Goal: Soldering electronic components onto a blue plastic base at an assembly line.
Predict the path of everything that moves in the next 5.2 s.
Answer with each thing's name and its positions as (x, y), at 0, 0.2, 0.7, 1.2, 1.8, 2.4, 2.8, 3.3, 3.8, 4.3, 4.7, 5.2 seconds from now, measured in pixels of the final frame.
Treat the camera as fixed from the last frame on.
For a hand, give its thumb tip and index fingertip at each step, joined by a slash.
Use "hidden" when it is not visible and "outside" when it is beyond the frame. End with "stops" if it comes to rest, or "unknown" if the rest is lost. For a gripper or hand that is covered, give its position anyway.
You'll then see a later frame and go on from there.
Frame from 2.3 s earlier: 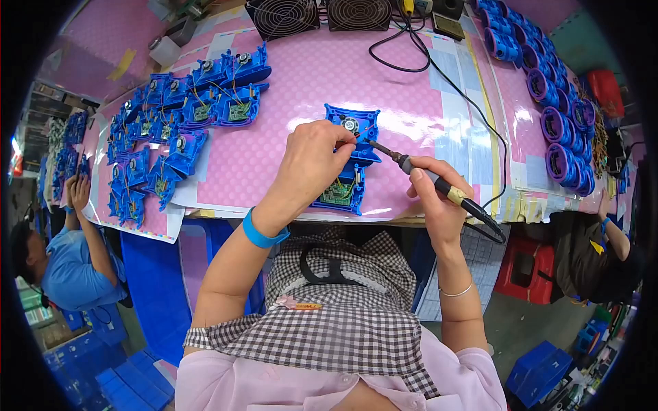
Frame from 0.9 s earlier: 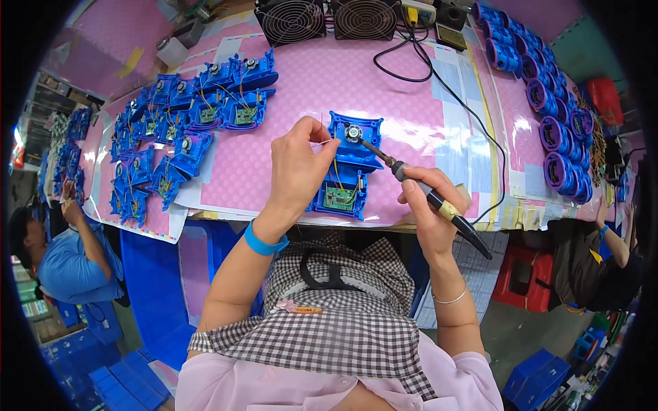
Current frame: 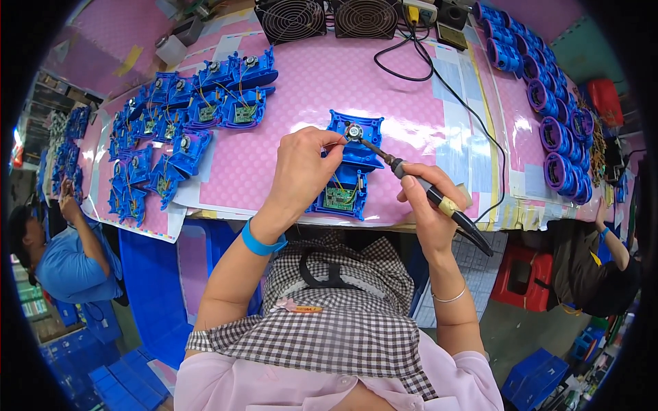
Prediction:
soldering iron: (419, 182) (435, 177) (448, 184) (311, 201) (515, 159) (580, 121) (579, 123) (560, 109) (446, 139) (411, 141) (395, 165) (432, 190)
blue casing half with speaker: (356, 137) (356, 137) (356, 137) (283, 162) (235, 137) stops
blue casing half with circuit board: (340, 196) (340, 196) (340, 196) (281, 221) (230, 189) stops
blue casing half with speaker: hidden hidden hidden hidden (608, 133) (568, 115) (568, 114) (568, 89) (431, 105) (410, 110) (375, 140) (364, 134)
blue casing half with circuit board: hidden hidden hidden hidden hidden (563, 117) (563, 114) (571, 100) (351, 192) stops
right hand: (406, 180)/(406, 166) (427, 178)/(426, 162) (423, 189)/(425, 181) (297, 245)/(300, 218) (489, 125)/(501, 142) (562, 112)/(583, 118) (578, 125)/(583, 123) (560, 101)/(563, 100) (422, 122)/(437, 119) (403, 137)/(408, 136) (375, 169)/(394, 169) (427, 185)/(421, 174)

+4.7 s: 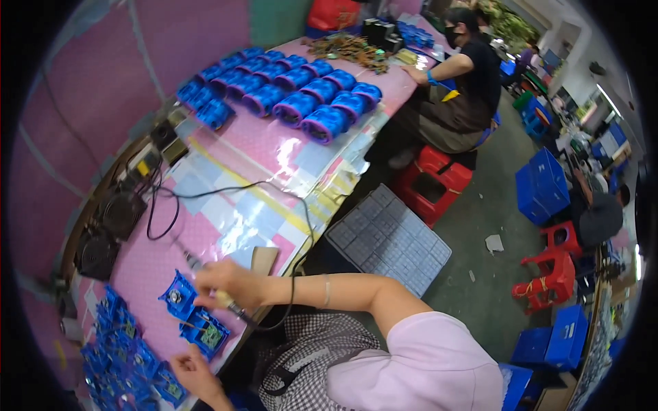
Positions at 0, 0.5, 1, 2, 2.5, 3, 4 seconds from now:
soldering iron: (211, 288) (243, 276) (232, 278) (238, 263) stops
left hand: (183, 342)/(189, 355) (178, 317)/(175, 310) (183, 308)/(179, 303) (188, 292)/(189, 291) (172, 303)/(163, 302) (192, 299)/(188, 293) (196, 295)/(193, 289)
right hand: (205, 303)/(212, 291) (236, 279)/(229, 274) (224, 281)/(217, 276) (229, 268)/(222, 261) stops

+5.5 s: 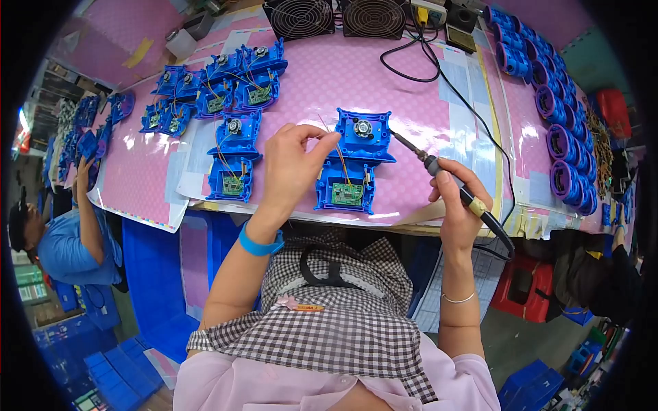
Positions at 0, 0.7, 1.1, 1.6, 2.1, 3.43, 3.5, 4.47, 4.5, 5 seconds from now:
soldering iron: (448, 180) (423, 178) (425, 177) (464, 178) (390, 176) (554, 206) (554, 212) (442, 100) (450, 101) (464, 142)
blue casing half with speaker: (237, 130) (237, 130) (237, 130) (237, 130) (237, 130) (237, 130) (237, 130) (237, 130) (237, 130) (163, 94)
blue casing half with circuit board: (231, 182) (231, 182) (231, 182) (231, 182) (244, 177) (174, 144) (174, 144) (174, 144) (174, 144) (145, 130)
blue casing half with speaker: hidden hidden hidden hidden hidden (567, 182) (563, 178) (370, 107) stops
blue casing half with circuit board: hidden hidden hidden hidden hidden (556, 186) (553, 185) (348, 177) stops
left hand: (328, 139)/(320, 134) (351, 142)/(347, 136) (350, 145)/(347, 136) (351, 142)/(350, 136) (257, 154)/(239, 148) (262, 179)/(271, 190) (262, 177)/(268, 190) (276, 157)/(261, 148) (246, 139)/(231, 130) (174, 98)/(172, 101)
right hand: (442, 173)/(441, 161) (412, 172)/(411, 158) (415, 171)/(413, 157) (457, 180)/(454, 160) (361, 220)/(382, 189) (555, 195)/(563, 198) (554, 193)/(561, 201) (402, 96)/(424, 100) (411, 92)/(432, 101) (433, 130)/(452, 147)

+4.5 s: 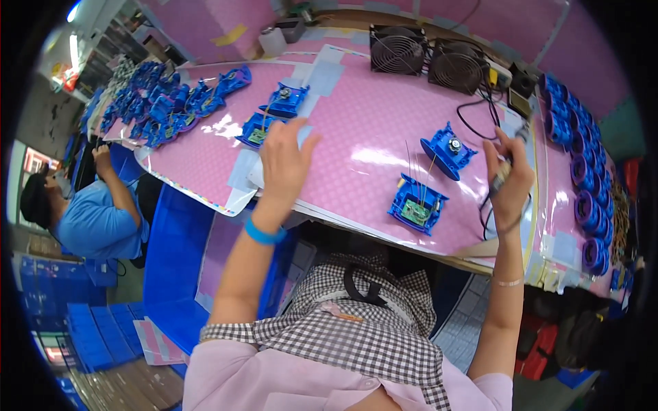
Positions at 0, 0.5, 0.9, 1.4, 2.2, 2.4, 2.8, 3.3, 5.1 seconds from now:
soldering iron: (509, 159) (514, 194) (462, 176) (472, 210) (471, 223) (472, 223) (488, 226) stops
blue casing half with speaker: (287, 99) (248, 83) stops
blue casing half with circuit board: (258, 132) (222, 112) stops
blue casing half with speaker: (449, 151) (449, 151) (446, 146) (438, 175) stops
blue casing half with circuit board: (417, 206) (417, 206) (420, 212) (415, 217) stops
left hand: (332, 151)/(318, 138) (257, 92)/(253, 93) (402, 195)/(380, 193) (397, 209)/(378, 214) (411, 173)/(417, 167) (413, 173)/(418, 167) (422, 178)/(427, 171) (430, 179)/(435, 176) unknown
right hand: (481, 146)/(496, 157) (492, 180)/(505, 197) (450, 182)/(455, 177) (450, 213)/(461, 211) (462, 218)/(464, 204) (462, 218)/(464, 204) (480, 220)/(480, 209) stops

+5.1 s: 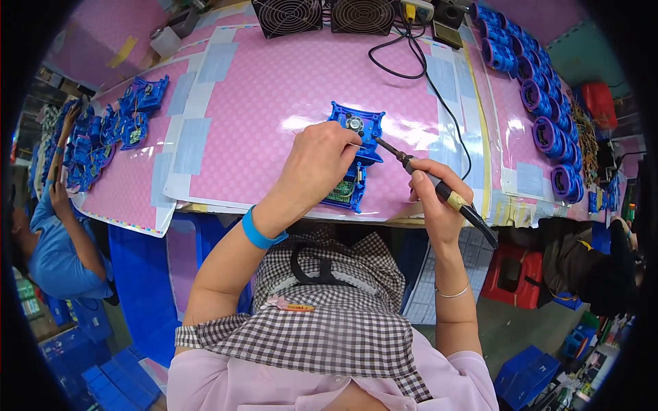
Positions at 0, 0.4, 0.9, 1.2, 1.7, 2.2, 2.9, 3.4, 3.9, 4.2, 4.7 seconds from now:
soldering iron: (428, 178) (428, 178) (428, 178) (429, 182) (412, 173) (440, 168) (502, 58) (482, 63) (432, 187) (380, 149) (430, 105)
blue casing half with speaker: (357, 127) (357, 127) (357, 127) (357, 127) (357, 127) (357, 127) (357, 127) (332, 124) (119, 168) (111, 166) (111, 166)
blue casing half with circuit board: (342, 188) (342, 188) (342, 188) (342, 188) (342, 188) (342, 188) (342, 188) (274, 161) (113, 194) (109, 201) (109, 201)
blue casing half with speaker: (500, 57) (500, 57) (500, 57) (500, 57) (500, 57) (500, 57) (500, 48) (468, 42) (377, 150) (324, 140) (354, 114)
blue casing half with circuit board: hidden hidden hidden hidden hidden hidden hidden (467, 55) (389, 163) (326, 155) (330, 175)

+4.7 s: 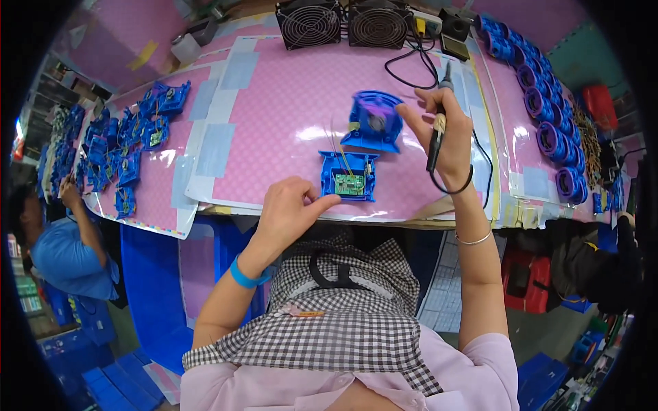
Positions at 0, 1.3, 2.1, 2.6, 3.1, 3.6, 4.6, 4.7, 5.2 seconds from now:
soldering iron: (441, 113) (417, 173) (414, 169) (411, 170) (428, 164) (427, 165) (431, 166) hidden hidden
blue casing half with speaker: (373, 121) (361, 128) stops
left hand: (329, 198)/(311, 202) (335, 140)/(336, 131) (335, 134)/(337, 129) (339, 134)/(341, 131) (357, 134)/(357, 131) (349, 127)/(347, 120) (356, 142)/(355, 138) stops
right hand: (402, 112)/(429, 116) (408, 168)/(404, 156) (404, 165)/(399, 152) (401, 167)/(398, 153) (419, 161)/(417, 148) stops

